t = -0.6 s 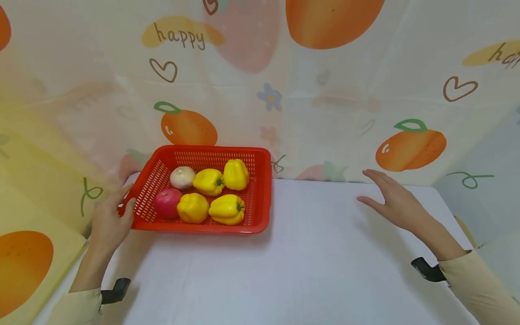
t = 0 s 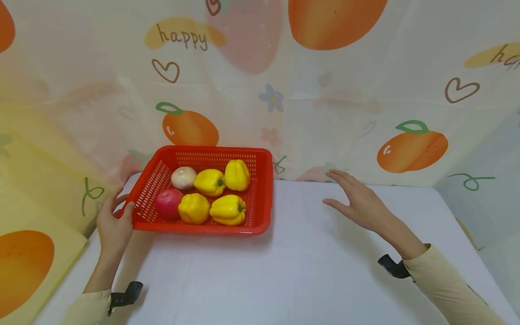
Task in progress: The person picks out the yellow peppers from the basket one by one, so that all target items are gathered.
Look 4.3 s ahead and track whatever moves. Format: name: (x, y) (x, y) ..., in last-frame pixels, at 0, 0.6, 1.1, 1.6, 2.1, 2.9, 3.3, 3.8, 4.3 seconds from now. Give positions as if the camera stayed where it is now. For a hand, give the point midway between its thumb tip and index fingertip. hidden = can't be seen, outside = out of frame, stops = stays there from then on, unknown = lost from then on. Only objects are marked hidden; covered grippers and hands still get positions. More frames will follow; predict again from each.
yellow bell pepper: (228, 209) (228, 209) (228, 209) (228, 209) (228, 209) (223, 201) (228, 197) (253, 181) (281, 171)
right hand: (321, 188) (294, 182) (264, 185) (241, 188) (223, 201) (218, 200) (224, 196) (247, 180) (274, 170)

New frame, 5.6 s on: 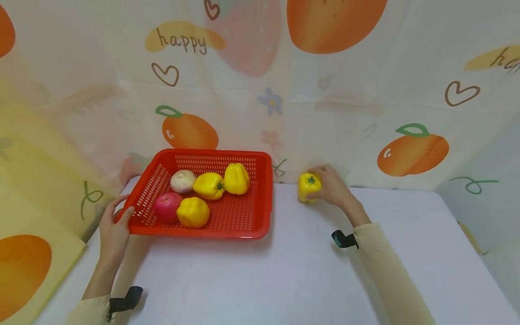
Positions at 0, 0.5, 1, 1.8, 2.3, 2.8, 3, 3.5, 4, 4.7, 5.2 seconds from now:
right hand: (303, 184) (302, 182) (296, 170) (254, 173) (238, 174) (236, 173) (234, 174) (233, 180) (228, 178) (235, 170) (237, 177)

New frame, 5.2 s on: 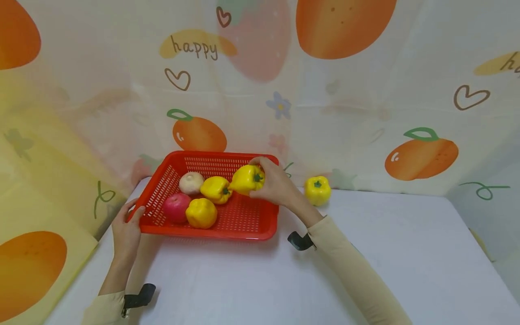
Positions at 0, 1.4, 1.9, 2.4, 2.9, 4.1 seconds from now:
yellow bell pepper: (248, 180) (296, 173) (330, 171) (354, 174) (356, 187) (355, 192)
right hand: (245, 178) (287, 174) (320, 172) (345, 175) (349, 186) (351, 180)

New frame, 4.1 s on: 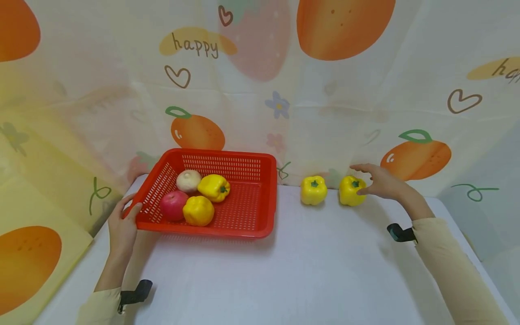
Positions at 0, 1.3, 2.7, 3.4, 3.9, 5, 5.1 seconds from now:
yellow bell pepper: (214, 188) (214, 188) (214, 188) (213, 187) (212, 187) (220, 173) (221, 174)
right hand: (347, 180) (293, 149) (230, 161) (215, 180) (216, 185) (216, 170) (217, 170)

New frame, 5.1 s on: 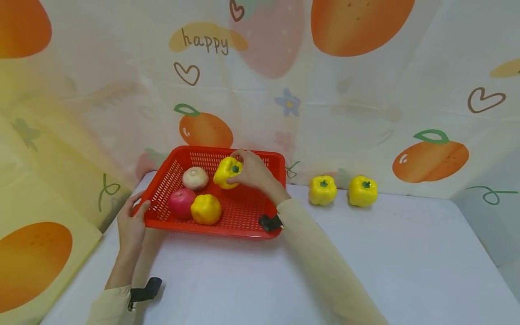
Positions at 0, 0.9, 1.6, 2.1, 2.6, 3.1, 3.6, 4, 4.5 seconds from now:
yellow bell pepper: (228, 172) (255, 178) (288, 175) (320, 172) (372, 171) (396, 174) (407, 187) (403, 194) (404, 194)
right hand: (225, 169) (249, 173) (284, 171) (317, 167) (366, 169) (392, 173) (401, 183) (398, 189) (400, 189)

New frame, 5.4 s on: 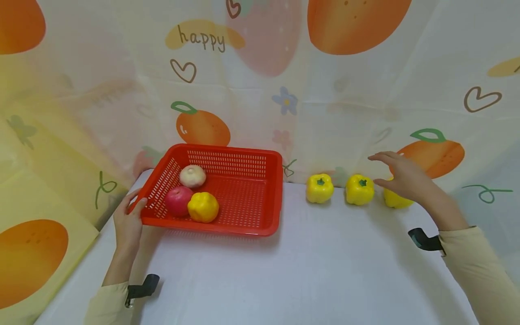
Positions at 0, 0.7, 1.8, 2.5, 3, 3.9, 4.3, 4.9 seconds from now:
yellow bell pepper: (203, 207) (203, 207) (203, 207) (203, 207) (201, 207) (193, 191) (198, 192) (223, 189)
right hand: (366, 171) (324, 166) (251, 186) (212, 199) (200, 203) (192, 192) (195, 192) (215, 189)

